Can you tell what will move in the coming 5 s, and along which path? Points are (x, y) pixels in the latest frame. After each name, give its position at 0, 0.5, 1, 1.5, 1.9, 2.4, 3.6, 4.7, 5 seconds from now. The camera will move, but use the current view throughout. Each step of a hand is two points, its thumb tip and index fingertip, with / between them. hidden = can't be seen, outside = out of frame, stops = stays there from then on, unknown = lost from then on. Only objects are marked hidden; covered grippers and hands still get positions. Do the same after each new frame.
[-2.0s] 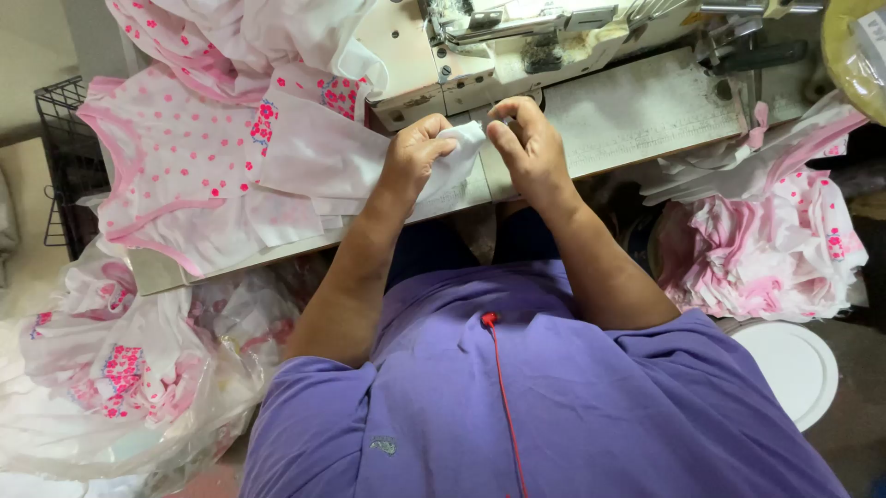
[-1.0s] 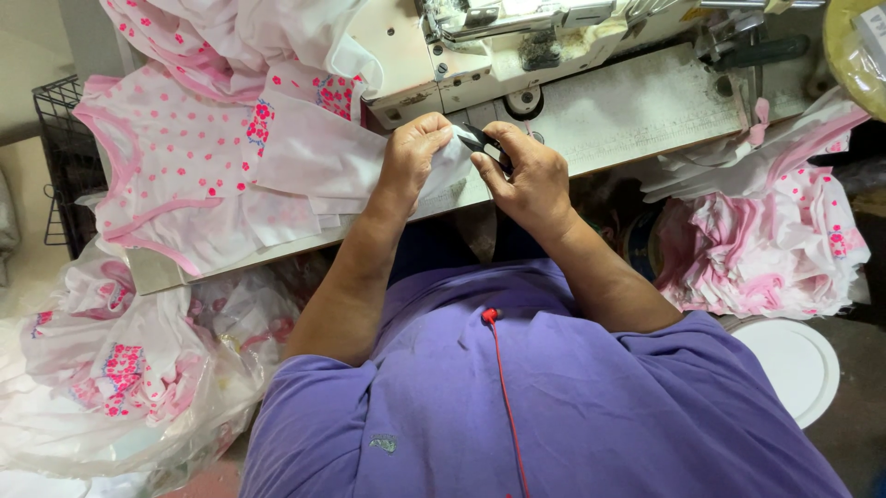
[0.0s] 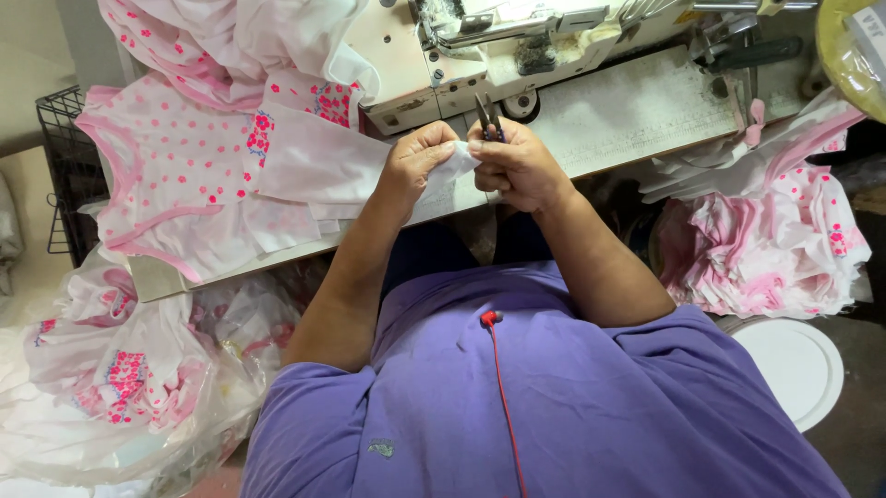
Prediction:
black and blue thread snips: (491, 129) (541, 102) (508, 132) (507, 166) (467, 215) (472, 199) (466, 201) (479, 196) (497, 152)
left hand: (453, 145)/(458, 155) (445, 163)/(447, 163) (447, 165)/(453, 163) (434, 161)/(431, 151) (435, 169)/(461, 175) (428, 199)/(442, 175) (432, 206)/(449, 166) (442, 192)/(452, 149) (458, 180)/(460, 170)
right hand: (470, 145)/(474, 143) (513, 114)/(523, 121) (480, 146)/(486, 146) (487, 158)/(491, 158) (467, 212)/(454, 195) (469, 205)/(461, 188) (472, 201)/(458, 206) (462, 208)/(472, 167) (472, 165)/(474, 162)

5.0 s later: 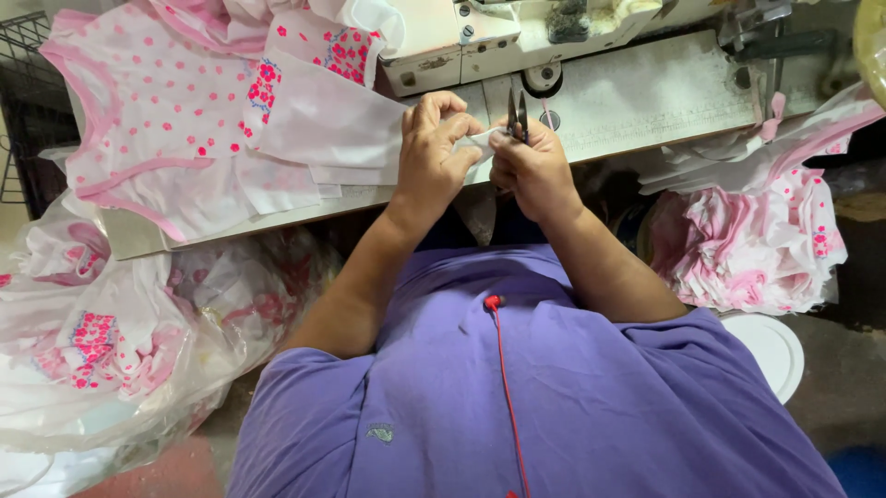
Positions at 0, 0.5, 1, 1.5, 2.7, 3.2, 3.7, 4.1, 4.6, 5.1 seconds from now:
black and blue thread snips: (519, 125) (521, 112) (529, 106) hidden (497, 144) (499, 146) (498, 145) (498, 145) (508, 114) (525, 108)
left hand: (476, 150)/(479, 140) (474, 144)/(481, 143) (462, 145)/(460, 148) (460, 141)/(455, 149) (464, 135)/(465, 138) (459, 130)/(461, 131) (460, 132)/(461, 134) (459, 133)/(460, 136) (464, 142)/(465, 144) (460, 141)/(457, 146)
right hand: (492, 136)/(494, 133) (496, 127)/(497, 129) (500, 122)/(502, 125) (503, 117)/(499, 112) (482, 154)/(489, 133) (481, 156)/(489, 138) (481, 155)/(489, 136) (480, 153)/(486, 133) (498, 122)/(486, 119) (498, 118)/(507, 126)

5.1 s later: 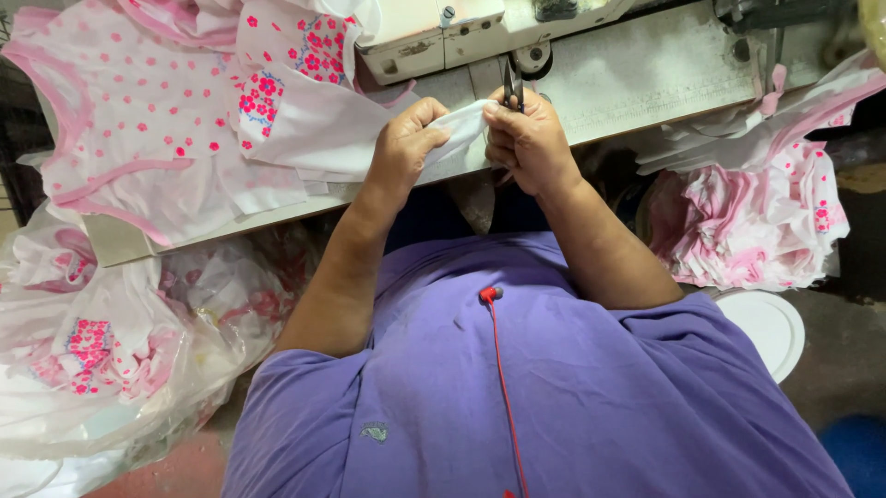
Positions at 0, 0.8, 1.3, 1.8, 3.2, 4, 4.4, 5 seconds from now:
black and blue thread snips: (514, 94) (587, 72) (633, 68) stops
white garment with pink flower print: (313, 102) (312, 105) (303, 105) (344, 2) outside outside outside outside
left hand: (447, 131)/(444, 136) (447, 132)/(447, 137) (418, 175)/(412, 170) outside outside (427, 48)/(443, 6) (445, 15)/(436, 20) (421, 36)/(439, 27)
right hand: (486, 105)/(495, 114) (580, 71)/(570, 87) (463, 149)/(478, 157) (465, 47)/(477, 65) (460, 39)/outside (471, 57)/(465, 10) (462, 24)/(463, 17) (471, 28)/(454, 19)

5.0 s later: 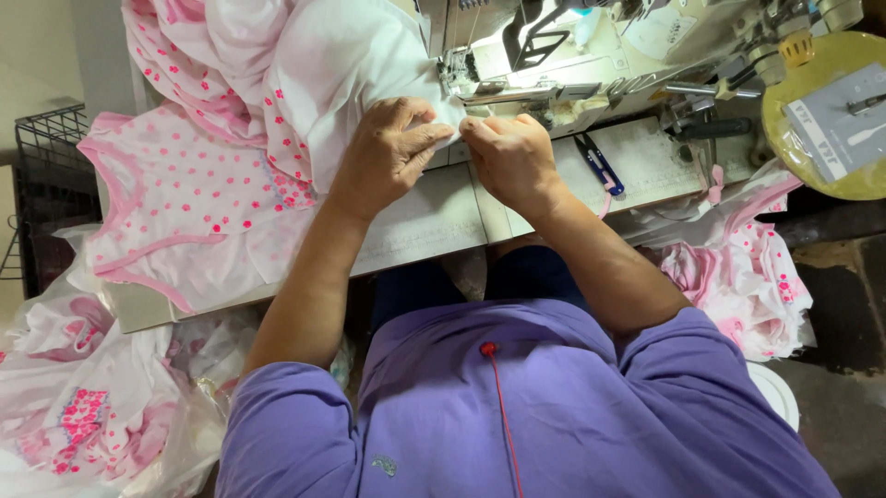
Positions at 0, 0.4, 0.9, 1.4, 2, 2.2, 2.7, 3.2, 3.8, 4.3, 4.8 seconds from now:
black and blue thread snips: (599, 165) (599, 165) (602, 161) (605, 157) (496, 180) (486, 178) (488, 168) (488, 178) (459, 183) stops
white garment with pink flower print: (343, 86) (339, 79) (333, 71) (355, 93) (366, 116) stops
left hand: (434, 142)/(447, 135) (427, 132)/(444, 121) (404, 116)/(403, 80) (353, 94)/(352, 99) (444, 173)/(428, 134) (412, 160)/(405, 160) (467, 204)/(438, 163) (415, 204)/(438, 191) (425, 236)/(431, 180) stops
right hand: (471, 135)/(458, 129) (467, 125)/(464, 121) (551, 143)/(557, 134) (624, 175)/(620, 170) (492, 195)/(491, 164) (478, 191)/(479, 168) (481, 173)/(480, 155) (483, 190)/(483, 175) (447, 192)/(449, 179) (447, 184)/(450, 169) (445, 186)/(445, 175)

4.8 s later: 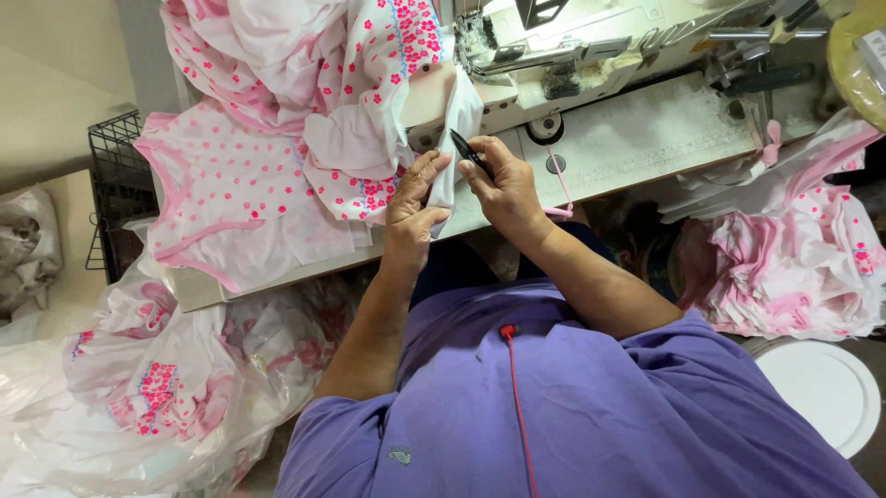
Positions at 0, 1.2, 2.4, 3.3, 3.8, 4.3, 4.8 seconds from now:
black and blue thread snips: (471, 155) (500, 161) (639, 119) (501, 125) (463, 109) stops
white garment with pink flower print: (378, 100) (383, 104) (384, 87) (397, 89) stops
left hand: (447, 215)/(447, 158) (454, 212)/(479, 181) (391, 174)/(355, 104) (425, 106)/(428, 102) (419, 109)/(441, 92) (419, 111)/(438, 102) (419, 110)/(427, 109)
right hand: (463, 162)/(463, 150) (488, 169)/(491, 146) (640, 133)/(652, 117) (491, 142)/(497, 106) (458, 130)/(457, 90) stops

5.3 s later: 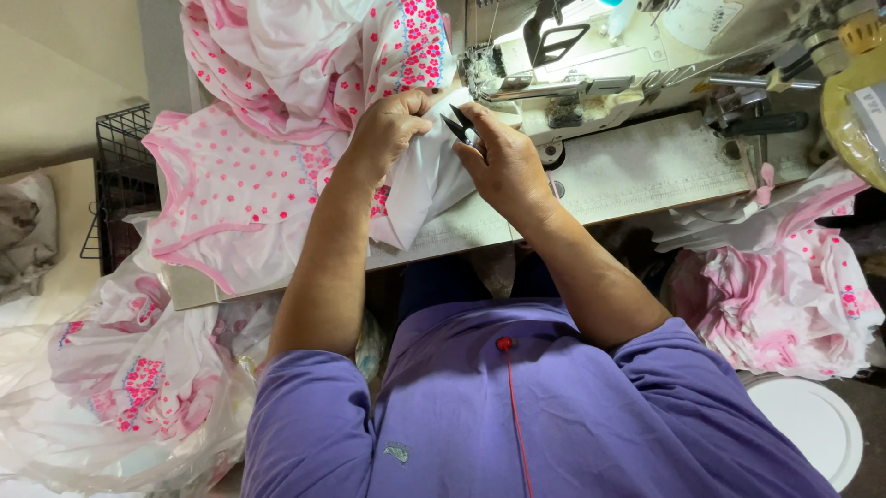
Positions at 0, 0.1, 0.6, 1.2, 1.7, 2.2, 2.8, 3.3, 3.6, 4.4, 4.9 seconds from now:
black and blue thread snips: (465, 130) (465, 129) (459, 131) (474, 129) (470, 132) (475, 128) (453, 110) (495, 210) (531, 191) (643, 160) (651, 149)
white garment with pink flower print: (406, 105) (405, 104) (406, 104) (405, 102) (406, 103) (406, 105) (406, 103) (410, 103) (405, 112) (388, 124) (351, 104)
left hand: (427, 129)/(446, 120) (426, 129)/(448, 118) (427, 131)/(435, 131) (435, 137)/(443, 135) (431, 135)/(445, 125) (430, 134)/(443, 127) (445, 126)/(432, 133) (424, 131)/(448, 102) (387, 120)/(409, 76) (406, 213)/(396, 174) (281, 78)/(295, 62)
right hand: (459, 150)/(460, 113) (458, 150)/(458, 112) (457, 145)/(455, 117) (467, 139)/(466, 104) (460, 143)/(458, 110) (461, 138)/(464, 105) (457, 114)/(460, 113) (470, 222)/(480, 200) (514, 199)/(524, 180) (649, 172)/(648, 142) (660, 163)/(657, 138)

